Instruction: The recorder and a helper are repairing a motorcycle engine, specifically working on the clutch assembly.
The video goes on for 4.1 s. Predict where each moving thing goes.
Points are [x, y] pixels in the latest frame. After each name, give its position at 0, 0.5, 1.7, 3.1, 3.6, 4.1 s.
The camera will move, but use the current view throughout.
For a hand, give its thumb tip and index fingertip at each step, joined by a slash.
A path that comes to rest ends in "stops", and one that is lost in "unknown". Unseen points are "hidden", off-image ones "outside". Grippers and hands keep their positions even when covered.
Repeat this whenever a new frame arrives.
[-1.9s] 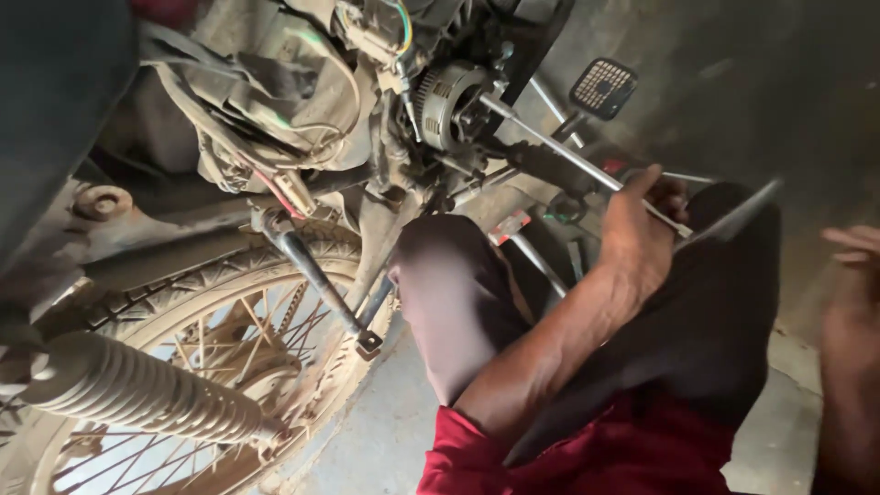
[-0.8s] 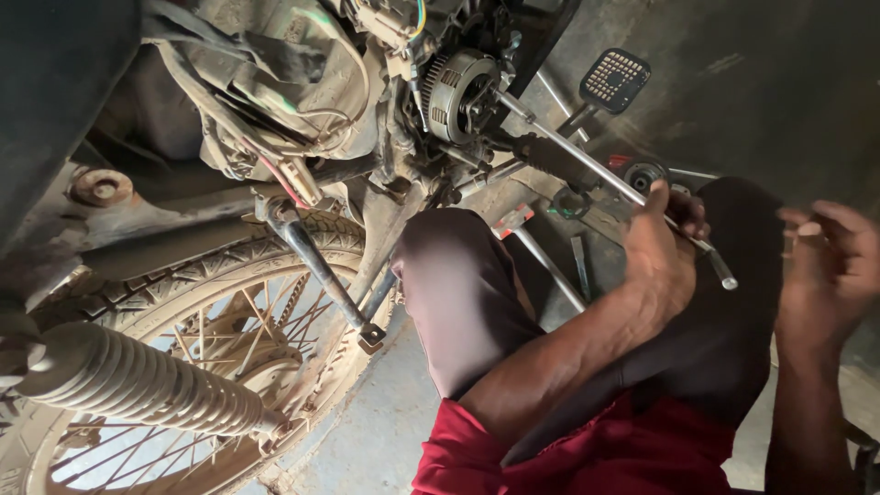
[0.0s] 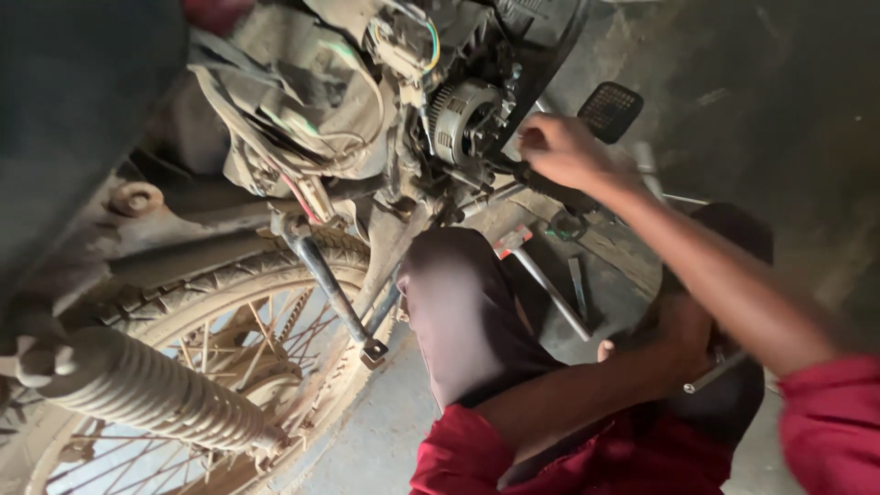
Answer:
T-handle socket wrench: [729, 360] [754, 262] [729, 257] [748, 274] [773, 300] [726, 362]
left hand: [711, 280]/[705, 296] [733, 320]/[727, 334] [777, 437]/[763, 434] [751, 477]/[750, 463] [701, 431]/[701, 423] [706, 382]/[702, 372]
right hand: [520, 150]/[519, 141] [503, 134]/[509, 127] [494, 125]/[501, 128] [492, 128]/[498, 129] [498, 135]/[507, 134] [499, 138]/[507, 134]

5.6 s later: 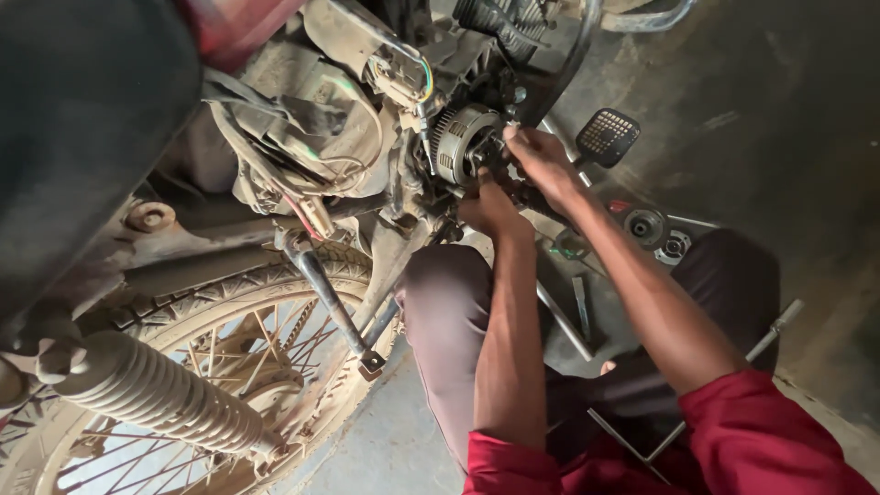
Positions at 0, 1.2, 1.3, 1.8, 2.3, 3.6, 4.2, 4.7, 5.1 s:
four-hole clutch lifter plate: [491, 154] [481, 148] [480, 148] [474, 148] [474, 149] [475, 149] [485, 146] stops
right hand: [516, 125]/[516, 157] [486, 137]/[493, 144] [476, 148]/[485, 153] [473, 150]/[483, 157] [474, 151]/[483, 161] [482, 147]/[487, 154] [507, 125]/[504, 131] [515, 126]/[501, 118] [516, 120]/[500, 123]

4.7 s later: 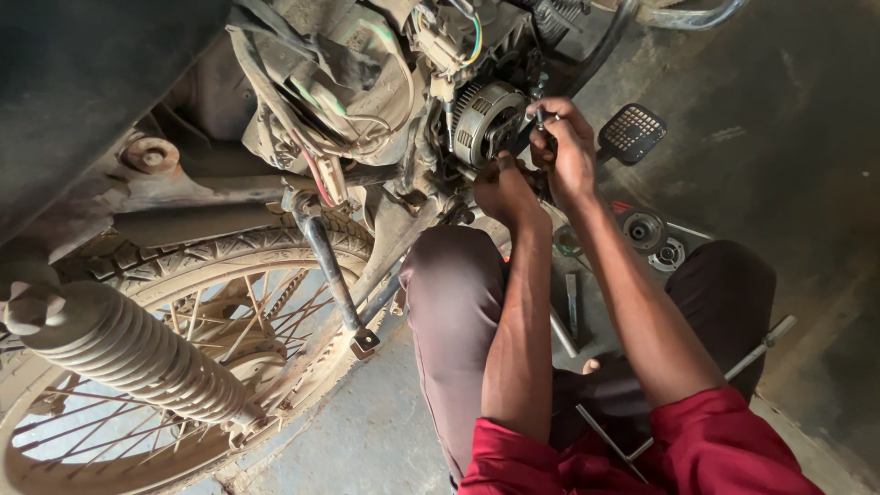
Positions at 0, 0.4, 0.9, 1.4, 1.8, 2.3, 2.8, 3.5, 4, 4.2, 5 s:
four-hole clutch lifter plate: [517, 140] [516, 139] [513, 137] [515, 139] [523, 141] [647, 155] [683, 216] [676, 221] [670, 220] [669, 226] [670, 213]
left hand: [503, 152]/[510, 158] [503, 153]/[508, 160] [503, 162]/[516, 153] [496, 162]/[503, 146] [493, 164]/[511, 160] [586, 165]/[603, 157] [655, 217]/[656, 196] [651, 217]/[653, 198] [647, 219]/[649, 201] [647, 225]/[649, 205] [647, 214]/[648, 199]
right hand: [549, 123]/[536, 112] [552, 117]/[534, 118] [540, 122]/[530, 114] [535, 128]/[523, 129] [547, 127]/[535, 132] [671, 151]/[671, 151] [713, 227]/[713, 237] [724, 247]/[682, 259] [710, 234]/[681, 251] [706, 226]/[694, 238] [675, 267]/[664, 252]

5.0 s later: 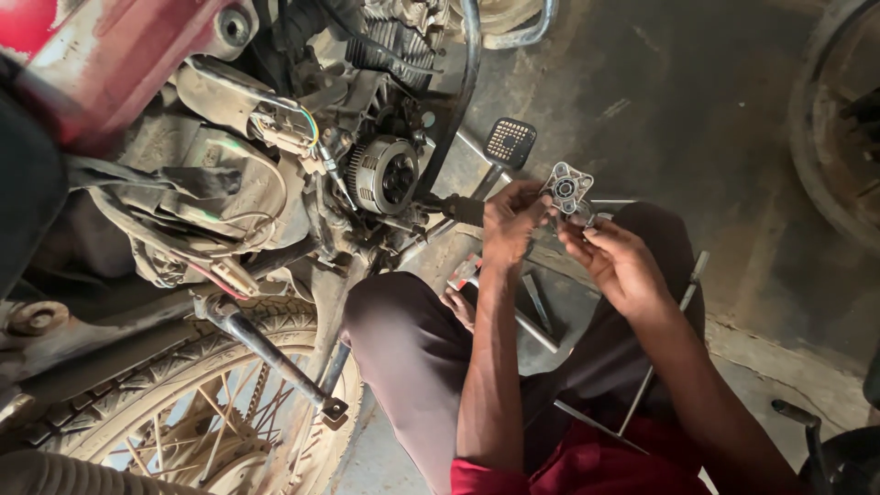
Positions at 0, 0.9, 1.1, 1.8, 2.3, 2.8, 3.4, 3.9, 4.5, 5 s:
four-hole clutch lifter plate: [567, 188] [578, 198] [578, 200] [569, 196] [569, 203] [575, 211] [552, 204] [522, 224] [515, 217] [515, 223]
left hand: [548, 197]/[545, 184] [555, 208]/[552, 191] [555, 211]/[554, 192] [549, 203]/[547, 189] [551, 207]/[550, 193] [552, 207]/[552, 194] [514, 184]/[520, 184] [508, 172]/[519, 180] stops
right hand: [592, 232]/[579, 223] [575, 220]/[583, 211] [573, 217]/[589, 210] [585, 209]/[575, 194] [570, 197]/[581, 196] [572, 191]/[577, 184] [560, 191]/[564, 194] [534, 219]/[538, 222] [529, 210]/[522, 218] [524, 228]/[523, 236]

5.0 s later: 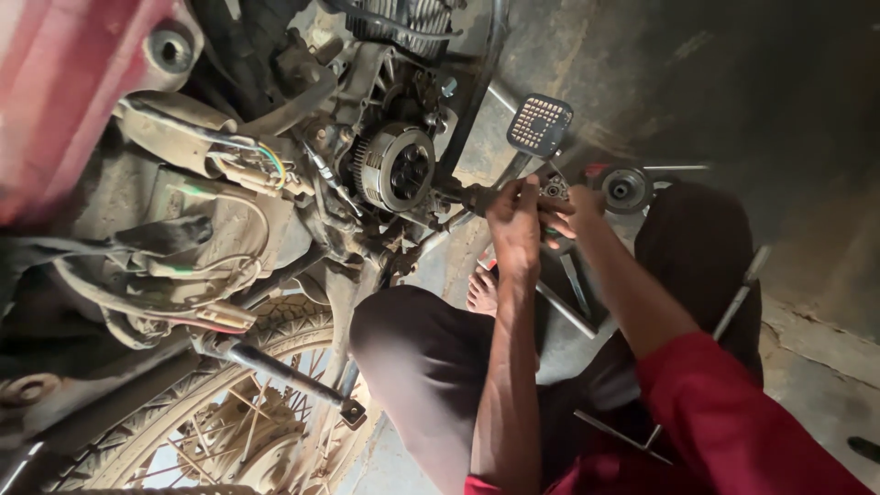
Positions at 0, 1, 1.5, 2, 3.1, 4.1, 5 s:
bunch of dark clutch springs: [411, 170] [396, 157] [411, 160] [408, 158] [417, 170] [433, 173] [590, 171]
left hand: [531, 175]/[547, 185] [344, 185]/[334, 170] [377, 176]/[377, 149] [395, 191]/[382, 153] [377, 149]/[357, 138] [421, 183]/[413, 154] [392, 152]/[374, 119]
right hand: [563, 200]/[562, 208] [400, 181]/[412, 160] [407, 176]/[412, 161] [399, 178]/[398, 147] [399, 183]/[400, 180] [428, 134]/[417, 148] [581, 160]/[581, 162]

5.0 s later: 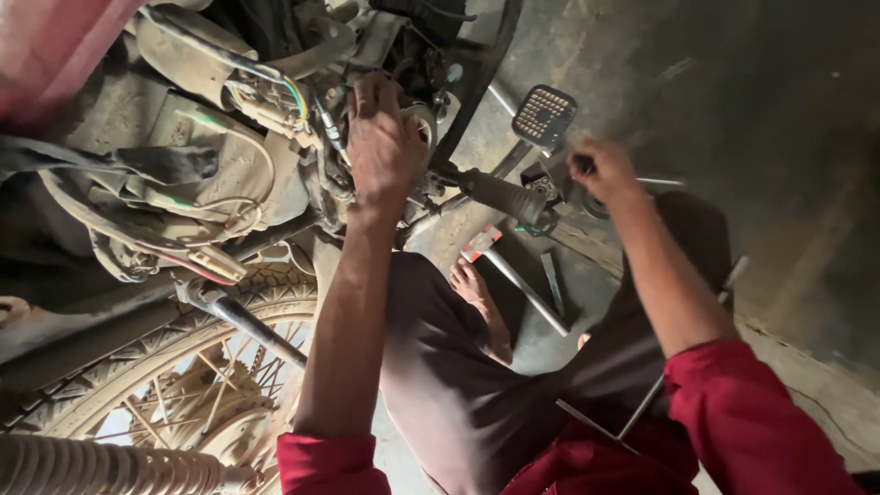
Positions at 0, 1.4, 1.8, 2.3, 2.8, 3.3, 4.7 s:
bunch of dark clutch springs: [583, 164] [558, 180] [556, 177] [542, 179] [539, 176] [541, 176] [536, 182]
left hand: [404, 115]/[390, 79] [415, 109]/[400, 89] [410, 105]/[387, 81] [417, 99]/[398, 89] [416, 102]/[397, 88] [414, 103]/[398, 96] [412, 103]/[401, 98]
right hand: [577, 151]/[577, 153] [553, 178]/[558, 171] [556, 181]/[557, 170] [537, 184]/[539, 169] [538, 182]/[536, 166] [543, 178]/[548, 166] [534, 201]/[535, 188]

